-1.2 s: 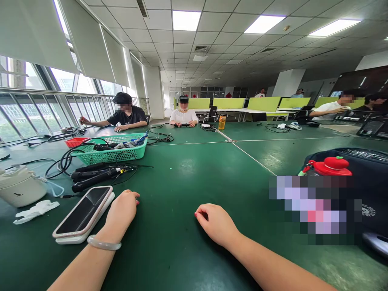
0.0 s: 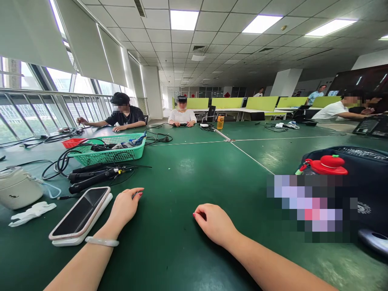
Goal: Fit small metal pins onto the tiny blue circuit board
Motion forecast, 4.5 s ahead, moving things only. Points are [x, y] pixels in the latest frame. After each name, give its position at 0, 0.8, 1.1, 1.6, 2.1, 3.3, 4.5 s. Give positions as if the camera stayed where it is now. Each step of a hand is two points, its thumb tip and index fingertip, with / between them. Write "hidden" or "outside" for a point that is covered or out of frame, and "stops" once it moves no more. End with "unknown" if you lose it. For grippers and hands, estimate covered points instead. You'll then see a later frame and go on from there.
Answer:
tiny blue circuit board: [134, 196] [180, 214] hidden hidden hidden [176, 208] [183, 216]
left hand: [140, 192]/[142, 190] [183, 214]/[189, 212] [176, 206]/[181, 207] [177, 210]/[182, 212] [175, 211]/[182, 212] [174, 211]/[181, 206] [182, 223]/[190, 206]
right hand: [198, 213]/[197, 221] [187, 226]/[187, 220] [187, 225]/[185, 218] [184, 228]/[180, 225] [189, 222]/[180, 222] [193, 218]/[188, 222] [190, 217]/[186, 210]

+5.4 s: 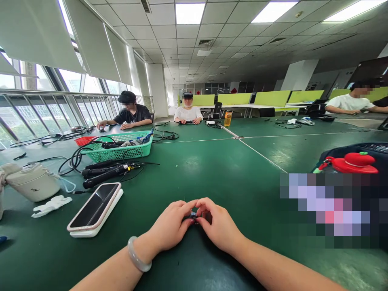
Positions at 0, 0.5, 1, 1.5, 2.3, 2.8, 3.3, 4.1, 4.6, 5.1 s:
tiny blue circuit board: [193, 215] [192, 215] [182, 204] [183, 206] [185, 209] [186, 209] [187, 212] [187, 213] [189, 215] [189, 216]
left hand: [192, 220]/[201, 203] [189, 217]/[200, 204] [185, 207]/[189, 202] [186, 206]/[190, 206] [187, 211]/[193, 210] [186, 211]/[193, 208] [188, 216]/[190, 211] [189, 218]/[189, 212] [192, 221]/[190, 214] [191, 221]/[190, 215]
right hand: [201, 219]/[195, 209] [200, 218]/[198, 217] [193, 228]/[186, 224] [203, 217]/[195, 223] [202, 220]/[201, 222] [202, 219]/[203, 222] [202, 225]/[203, 224] [202, 223]/[203, 226] [205, 211]/[204, 219] [206, 208]/[204, 214]

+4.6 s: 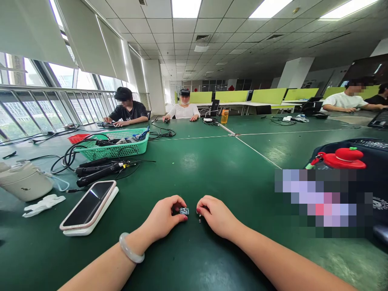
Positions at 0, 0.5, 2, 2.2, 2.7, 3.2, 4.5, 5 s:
tiny blue circuit board: [184, 211] [185, 212] [189, 203] [189, 205] [193, 209] [195, 212] [191, 205] [192, 206]
left hand: [187, 217]/[186, 211] [186, 217]/[186, 211] [193, 209]/[188, 203] [194, 208]/[190, 201] [197, 216]/[193, 209] [199, 218]/[195, 211] [193, 209]/[192, 205] [194, 210]/[192, 205]
right hand: [200, 207]/[199, 215] [201, 205]/[200, 210] [202, 209]/[195, 210] [204, 204]/[198, 205] [204, 204]/[197, 208] [201, 207]/[198, 209] [200, 213]/[197, 209] [202, 216]/[200, 221]

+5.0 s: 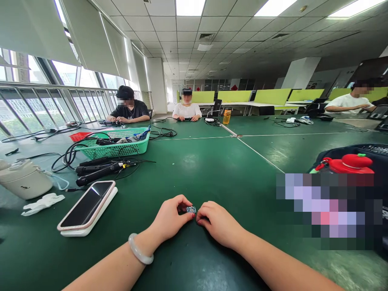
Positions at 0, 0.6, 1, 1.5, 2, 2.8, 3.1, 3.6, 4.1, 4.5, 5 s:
right hand: [201, 220]/[199, 225] [200, 215]/[195, 220] [203, 209]/[197, 212] [203, 210]/[195, 209] [203, 209]/[193, 207] [202, 212]/[191, 209] [200, 215]/[195, 203] [198, 218]/[197, 220] [201, 217]/[197, 218] [200, 221]/[200, 224] [202, 218]/[200, 224]

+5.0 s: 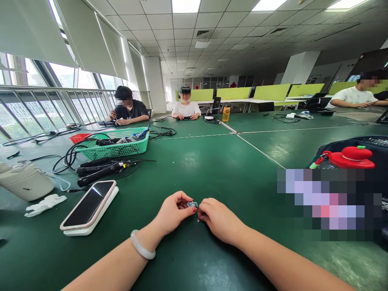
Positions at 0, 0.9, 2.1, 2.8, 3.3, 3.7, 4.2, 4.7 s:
small metal pin: [198, 220] hidden [197, 212] stops
left hand: [196, 209]/[192, 203] [196, 209]/[192, 202] [195, 209]/[191, 202] [195, 211]/[192, 208] [195, 207]/[197, 204] [196, 208]/[200, 204] [196, 210]/[200, 206] [194, 203]/[196, 199]
right hand: [202, 215]/[201, 221] [204, 207]/[200, 209] [209, 212]/[205, 214] [210, 209]/[208, 215] [203, 206]/[201, 213] [201, 205]/[200, 211] stops

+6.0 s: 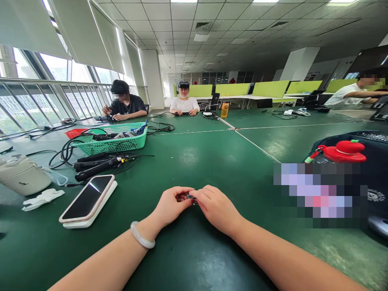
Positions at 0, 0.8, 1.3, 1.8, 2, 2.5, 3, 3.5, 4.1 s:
left hand: [194, 201]/[195, 192] [194, 202]/[192, 188] [192, 195]/[188, 185] [193, 196]/[190, 187] [193, 196]/[190, 187] [193, 196]/[191, 187] [193, 197]/[191, 188] stops
right hand: [198, 199]/[189, 195] [199, 199]/[189, 191] [199, 201]/[195, 191] [198, 205]/[198, 207] [197, 204]/[198, 207] [198, 204]/[198, 208] [201, 205]/[202, 208] [199, 204]/[201, 208] [206, 202]/[205, 204]

